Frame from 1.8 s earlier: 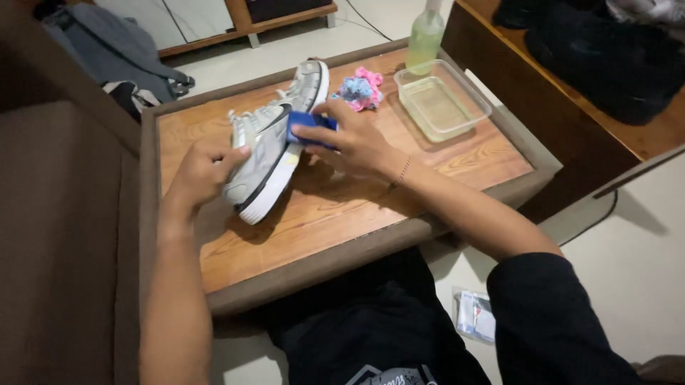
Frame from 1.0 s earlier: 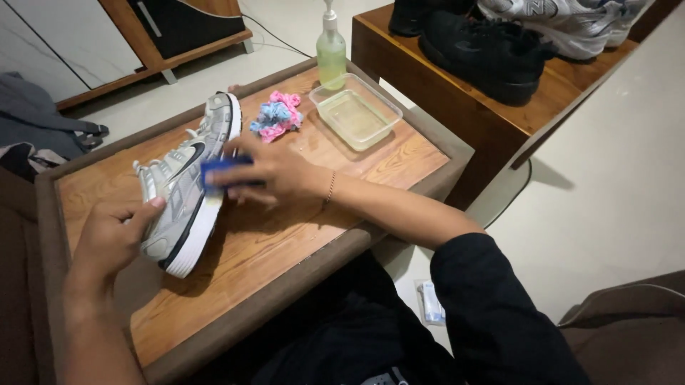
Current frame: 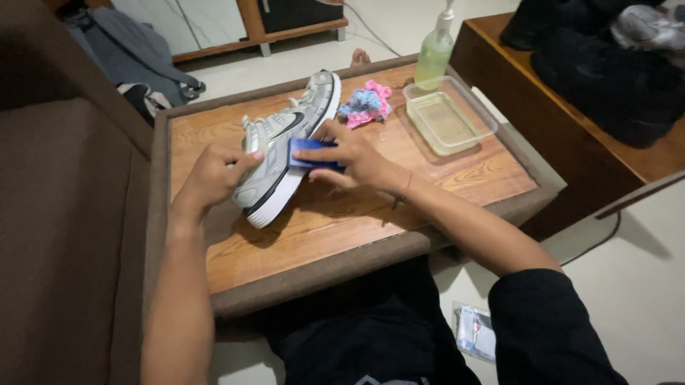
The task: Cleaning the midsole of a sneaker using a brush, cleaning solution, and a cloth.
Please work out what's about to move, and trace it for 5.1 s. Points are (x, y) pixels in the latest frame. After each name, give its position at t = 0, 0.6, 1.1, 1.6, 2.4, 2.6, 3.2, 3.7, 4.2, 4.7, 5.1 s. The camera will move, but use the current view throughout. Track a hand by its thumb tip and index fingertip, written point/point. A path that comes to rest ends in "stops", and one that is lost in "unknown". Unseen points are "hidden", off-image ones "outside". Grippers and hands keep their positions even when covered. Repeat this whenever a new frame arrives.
blue shoe brush: (316, 154) (319, 138) (321, 133) (320, 139) (326, 133) (322, 134) (311, 166) (324, 141) (334, 126) (327, 134) (329, 129)
right hand: (310, 173)/(297, 155) (313, 155)/(302, 136) (316, 149)/(304, 133) (318, 155)/(299, 141) (327, 149)/(309, 130) (326, 152)/(302, 135) (311, 184)/(286, 164) (321, 158)/(303, 141) (332, 145)/(317, 128) (329, 152)/(310, 139) (329, 148)/(314, 133)

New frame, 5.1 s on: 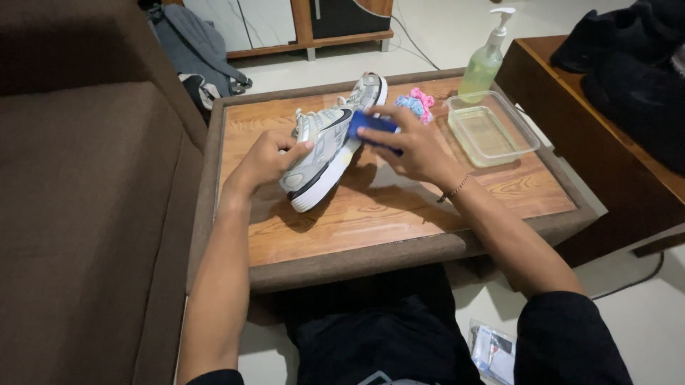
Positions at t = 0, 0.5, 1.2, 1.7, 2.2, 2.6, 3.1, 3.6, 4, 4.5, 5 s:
right hand: (372, 148)/(360, 133) (371, 154)/(359, 138) (375, 147)/(363, 133) (371, 138)/(364, 125) (368, 144)/(360, 128) (365, 153)/(353, 138) (367, 156)/(355, 141) (369, 152)/(357, 136) (373, 145)/(361, 128) (377, 139)/(368, 118) (370, 151)/(356, 131)

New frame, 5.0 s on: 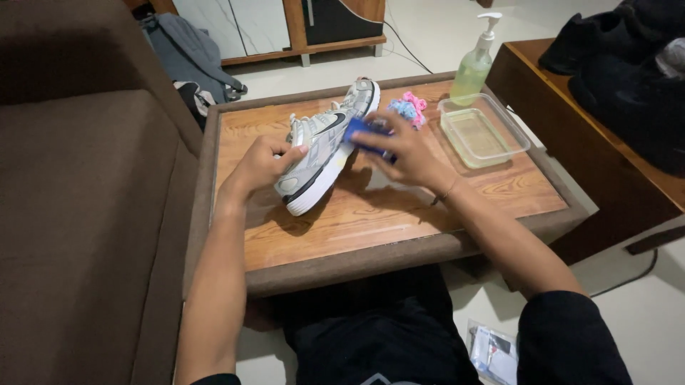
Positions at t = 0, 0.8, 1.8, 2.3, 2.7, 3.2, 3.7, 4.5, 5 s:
blue shoe brush: (369, 137) (359, 147) (351, 154) (368, 128) (355, 155) (464, 92) (461, 118) (474, 91) (478, 100)
right hand: (364, 153)/(350, 134) (352, 165)/(340, 147) (349, 170)/(336, 158) (363, 144)/(351, 128) (352, 171)/(338, 157) (459, 96)/(462, 80) (460, 123)/(456, 113) (468, 99)/(473, 83) (476, 102)/(473, 93)

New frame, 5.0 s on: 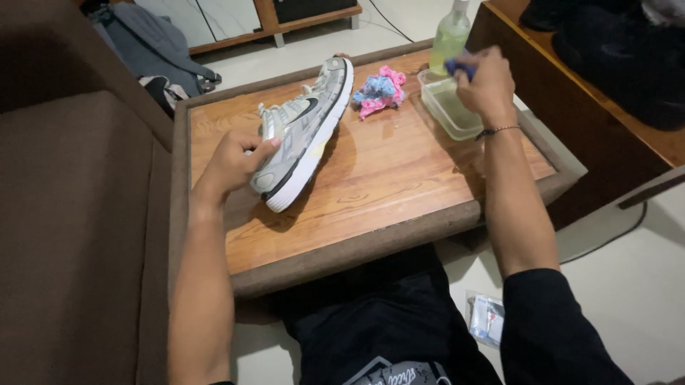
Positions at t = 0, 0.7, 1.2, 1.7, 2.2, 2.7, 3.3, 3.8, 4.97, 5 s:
gray and white sneaker: (302, 134) (304, 135) (301, 134) (298, 134) (296, 133) (295, 132) (296, 132) (297, 126) (298, 118) (296, 118)
blue shoe brush: (460, 68) (358, 86) (353, 87) (349, 95) (336, 111) (323, 139) (329, 129) (301, 164) (290, 163) (298, 153)
left hand: (279, 140)/(246, 162) (284, 144)/(261, 166) (283, 145)/(257, 167) (280, 143)/(252, 165) (278, 141)/(252, 164) (279, 143)/(254, 164) (282, 141)/(255, 165) (283, 139)/(258, 163) (278, 138)/(252, 165) (278, 138)/(252, 164)
right hand: (458, 71)/(455, 61) (357, 103)/(344, 87) (352, 106)/(340, 88) (348, 115)/(334, 98) (335, 129)/(321, 118) (331, 161)/(314, 149) (332, 148)/(318, 136) (316, 181)/(296, 179) (311, 186)/(286, 179) (317, 177)/(293, 169)

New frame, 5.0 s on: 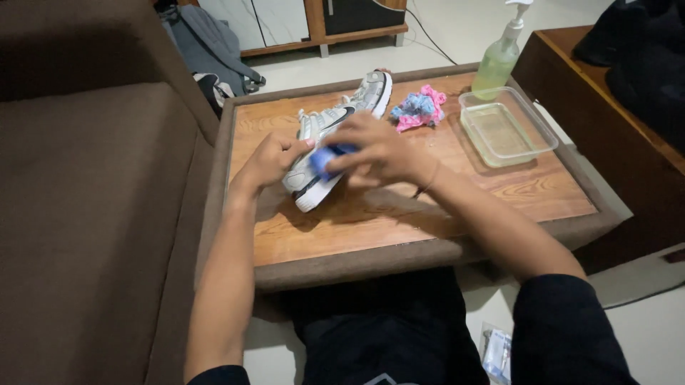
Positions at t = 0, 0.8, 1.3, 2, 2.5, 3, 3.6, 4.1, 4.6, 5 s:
gray and white sneaker: (334, 126) (337, 131) (329, 131) (330, 133) (335, 141) (335, 141) (334, 141) (333, 141) (329, 140) (336, 129)
blue shoe brush: (333, 159) (307, 187) (334, 151) (332, 156) (402, 84) (436, 145) stops
pink and blue cloth: (418, 108) (418, 108) (418, 108) (418, 108) (418, 108) (418, 108) (394, 120) (346, 109) (326, 157) (338, 169)
right hand: (348, 184)/(325, 174) (314, 204)/(309, 201) (340, 166)/(333, 163) (338, 172)/(331, 170) (393, 83)/(397, 64) (423, 129)/(437, 121) (402, 122)/(398, 110) (386, 109)/(375, 93) (351, 165)/(339, 150) (344, 173)/(327, 165)

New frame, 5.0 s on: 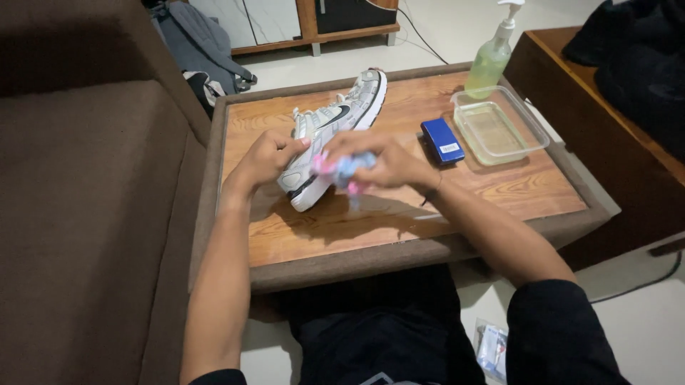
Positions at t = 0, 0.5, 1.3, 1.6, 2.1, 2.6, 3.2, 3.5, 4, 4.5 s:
gray and white sneaker: (333, 129) (326, 142) (334, 133) (334, 132) (322, 143) (329, 134) (322, 145) (322, 142) (325, 142) (333, 135)
pink and blue cloth: (345, 171) (355, 129) (298, 191) (299, 188) (325, 146) (289, 196) (332, 148) (314, 148) (348, 143) (295, 194)
right hand: (342, 174)/(324, 166) (349, 139)/(345, 121) (303, 232)/(291, 219) (308, 217)/(298, 215) (344, 161)/(339, 159) (310, 231)/(303, 220) (347, 163)/(350, 163) (350, 180)/(333, 160) (351, 153)/(353, 139) (297, 228)/(296, 221)

